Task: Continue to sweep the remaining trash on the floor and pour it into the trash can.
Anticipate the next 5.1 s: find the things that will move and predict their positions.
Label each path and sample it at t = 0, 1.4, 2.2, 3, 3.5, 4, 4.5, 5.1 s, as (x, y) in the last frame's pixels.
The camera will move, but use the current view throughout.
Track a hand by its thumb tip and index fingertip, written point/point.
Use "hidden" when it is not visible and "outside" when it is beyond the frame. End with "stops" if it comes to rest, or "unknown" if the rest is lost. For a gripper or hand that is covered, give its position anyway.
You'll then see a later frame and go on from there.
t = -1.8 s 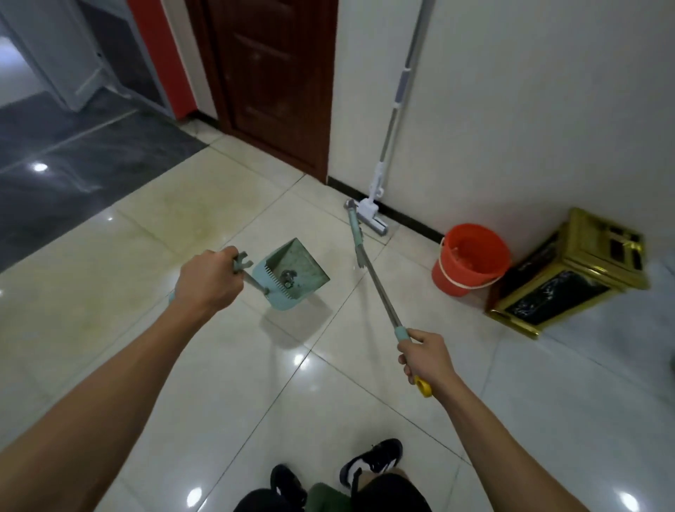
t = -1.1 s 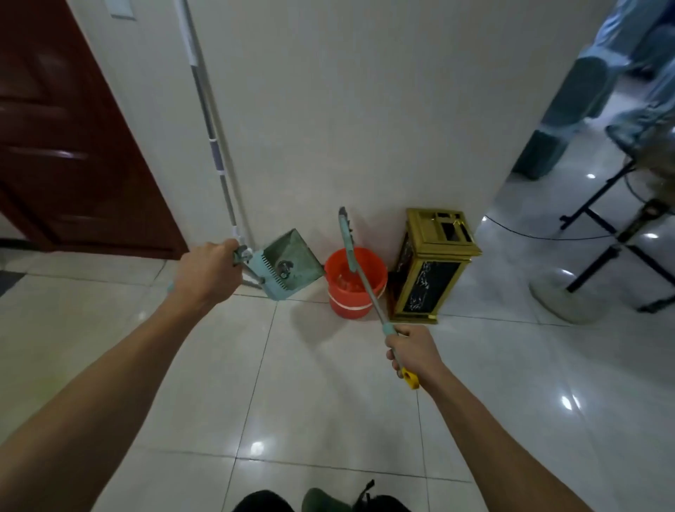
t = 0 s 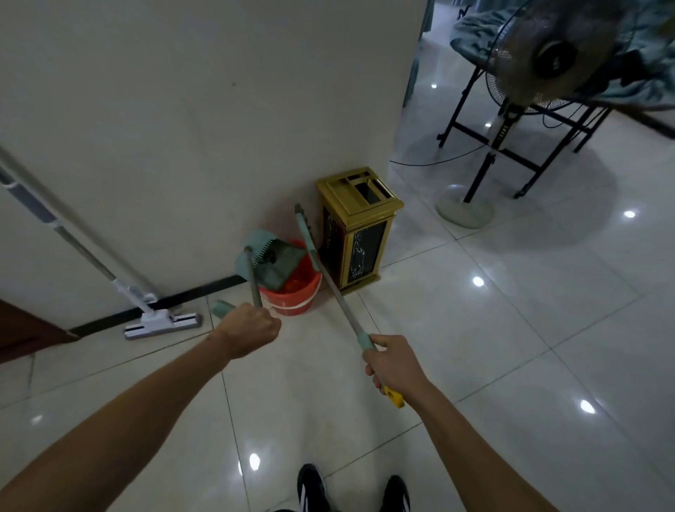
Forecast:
green long-handled dustpan: (271, 262) (292, 277) (206, 356) (188, 325) (190, 271) (169, 255) (163, 246) (167, 242)
green broom with yellow tip: (342, 302) (357, 303) (277, 335) (232, 308) (224, 262) (192, 243) (164, 230) (164, 226)
left hand: (260, 323)/(261, 322) (257, 307)/(266, 289) (168, 399)/(166, 389) (165, 342)/(163, 333) (175, 283)/(174, 276) (161, 267)/(161, 260) (168, 261)/(165, 257) (175, 263)/(166, 258)
right hand: (368, 354)/(367, 334) (383, 346)/(375, 331) (323, 364)/(308, 356) (264, 322)/(266, 327) (246, 269)/(244, 271) (209, 243)/(214, 247) (162, 232)/(169, 241) (160, 235)/(164, 240)

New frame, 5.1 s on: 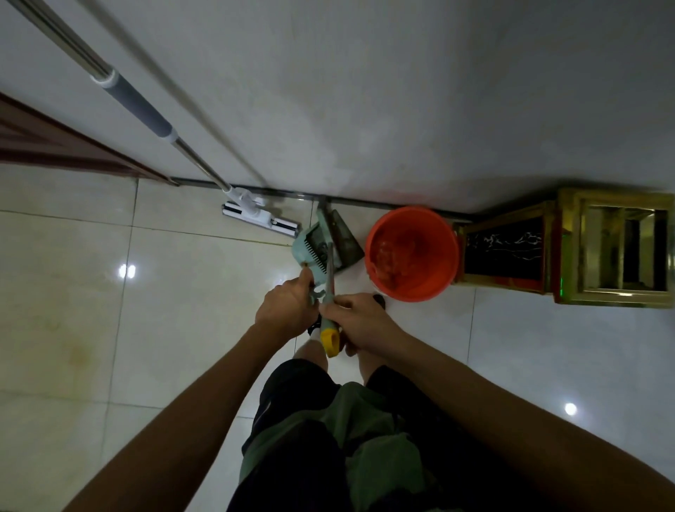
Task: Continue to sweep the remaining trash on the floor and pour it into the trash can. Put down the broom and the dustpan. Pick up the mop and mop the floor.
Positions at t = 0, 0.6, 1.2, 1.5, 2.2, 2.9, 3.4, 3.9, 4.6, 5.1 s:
green long-handled dustpan: (315, 251) (313, 250) (314, 252) (315, 252) (316, 250) (311, 245) (347, 246) (342, 245) (331, 253) (331, 253)
green broom with yellow tip: (330, 283) (324, 286) (323, 293) (324, 298) (326, 298) (316, 283) (331, 254) (331, 252) stops
white sponge mop: (139, 107) (139, 107) (139, 107) (139, 107) (139, 107) (139, 107) (139, 107) (139, 107) (139, 107) (121, 76)
left hand: (318, 300)/(309, 282) (317, 311)/(308, 296) (324, 332)/(328, 299) (325, 327)/(326, 304) (325, 329)/(330, 301) (320, 313)/(322, 285) (336, 272)/(334, 268) (345, 276)/(334, 272) (130, 178)/(123, 159) (105, 82)/(109, 63)
right hand: (322, 304)/(325, 322) (314, 317)/(316, 328) (311, 338)/(317, 346) (345, 314)/(353, 335) (363, 313)/(368, 325) (369, 304)/(369, 303) (393, 275)/(386, 279) (406, 253)/(402, 268) (177, 118)/(185, 97) (7, 16)/(26, 22)

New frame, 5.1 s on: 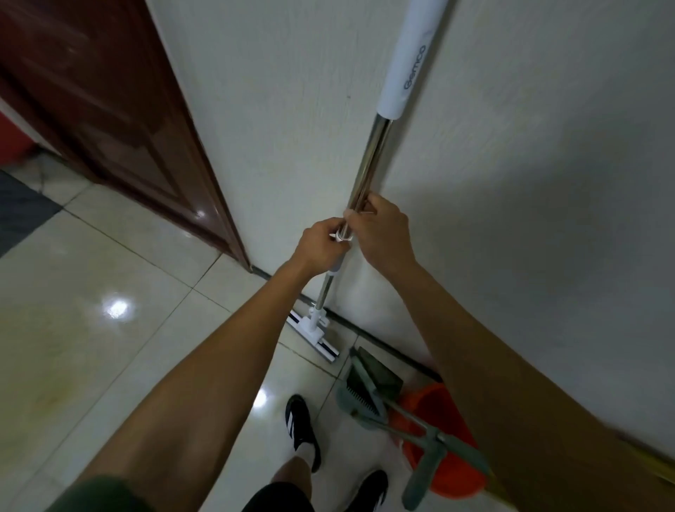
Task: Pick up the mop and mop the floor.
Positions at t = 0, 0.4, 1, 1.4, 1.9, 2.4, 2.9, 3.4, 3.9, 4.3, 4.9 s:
white sponge mop: (343, 234) (320, 271) (175, 447) outside outside outside outside outside outside outside outside
left hand: (346, 242)/(350, 230) (327, 291)/(330, 283) (201, 502)/(208, 508) outside outside outside outside outside outside outside outside
right hand: (350, 211)/(352, 214) (312, 265)/(322, 261) outside outside outside outside outside outside outside outside outside

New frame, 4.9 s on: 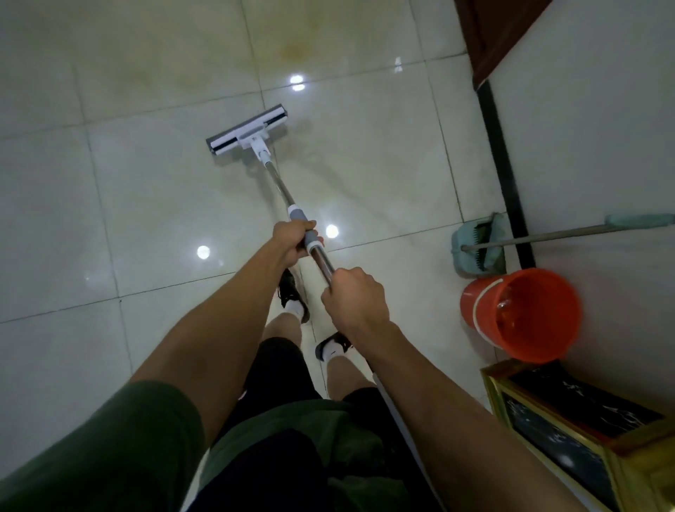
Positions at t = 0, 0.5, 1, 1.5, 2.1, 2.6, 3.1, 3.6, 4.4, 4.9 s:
white sponge mop: (305, 229) (181, 171) (106, 107) (43, 12) outside outside outside outside outside outside
left hand: (316, 227)/(308, 229) (207, 175)/(207, 183) (138, 116)/(140, 129) (80, 29)/(85, 51) outside outside outside outside outside outside
right hand: (336, 285)/(338, 286) (231, 219)/(239, 221) (151, 131)/(160, 138) (84, 13)/(95, 20) outside outside outside outside outside outside

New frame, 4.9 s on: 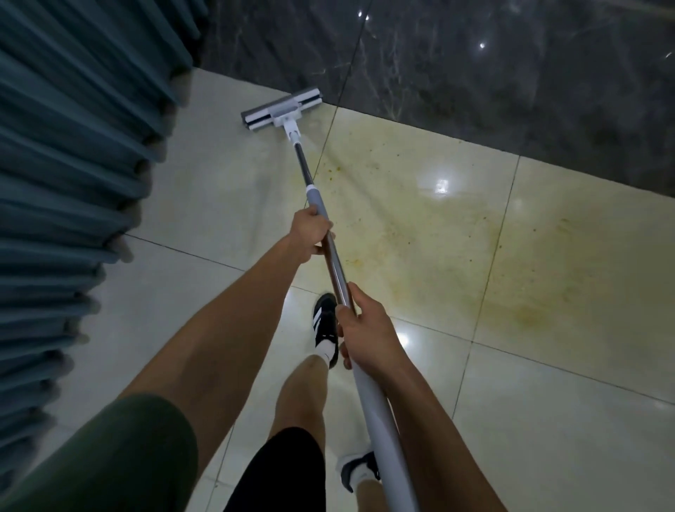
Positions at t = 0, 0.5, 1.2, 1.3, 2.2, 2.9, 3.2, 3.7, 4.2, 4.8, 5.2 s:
white sponge mop: (317, 206) (376, 328) (340, 177) (337, 149) (412, 307) (417, 270) (412, 187) (424, 162) (469, 315) (488, 385) (428, 308)
left hand: (329, 225)/(323, 209) (379, 332)/(367, 306) (351, 204)/(345, 191) (348, 178)/(343, 165) (412, 318)/(406, 312) (415, 285)/(406, 265) (413, 212)/(405, 200) (425, 186)/(417, 180) (471, 327)/(444, 297) (486, 389)/(470, 373) (436, 319)/(420, 304)
right hand: (343, 304)/(334, 288) (412, 476)/(401, 445) (350, 267)/(360, 232) (351, 228)/(359, 199) (423, 427)/(431, 391) (418, 376)/(434, 347) (411, 272)/(424, 252) (429, 238)/(441, 224) (492, 434)/(493, 404) outside/(527, 499) (461, 456)/(459, 408)

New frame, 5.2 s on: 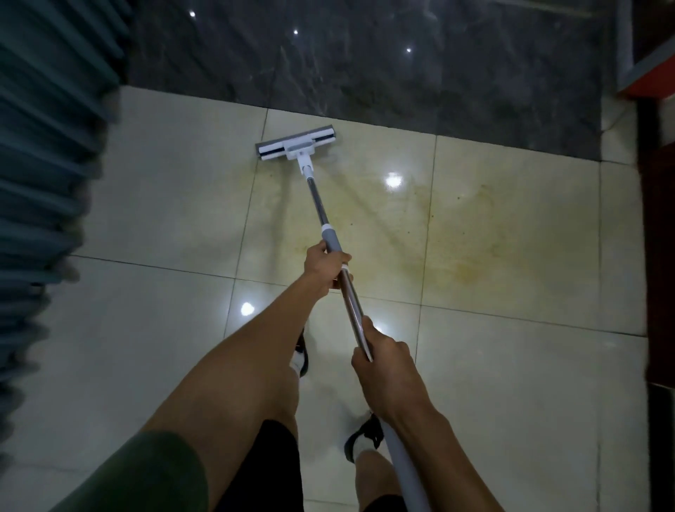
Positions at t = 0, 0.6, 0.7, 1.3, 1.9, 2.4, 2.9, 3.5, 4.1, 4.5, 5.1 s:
white sponge mop: (333, 244) (212, 185) (215, 187) (311, 262) (413, 316) (349, 245) (321, 199) (484, 239) (562, 254) (464, 241) (362, 236)
left hand: (350, 259)/(337, 251) (237, 195)/(235, 201) (240, 199)/(237, 203) (324, 269)/(319, 271) (416, 317)/(409, 321) (356, 254)/(348, 256) (336, 212)/(332, 216) (483, 247)/(474, 251) (554, 262)/(538, 262) (468, 247)/(440, 247) (370, 238)/(364, 241)
right hand: (360, 344)/(359, 312) (238, 247)/(247, 225) (243, 250)/(249, 228) (360, 343)/(358, 311) (496, 403)/(478, 366) (416, 309)/(404, 281) (388, 249)/(381, 227) (581, 293)/(558, 268) outside/(649, 279) (566, 290)/(540, 263) (436, 280)/(421, 256)

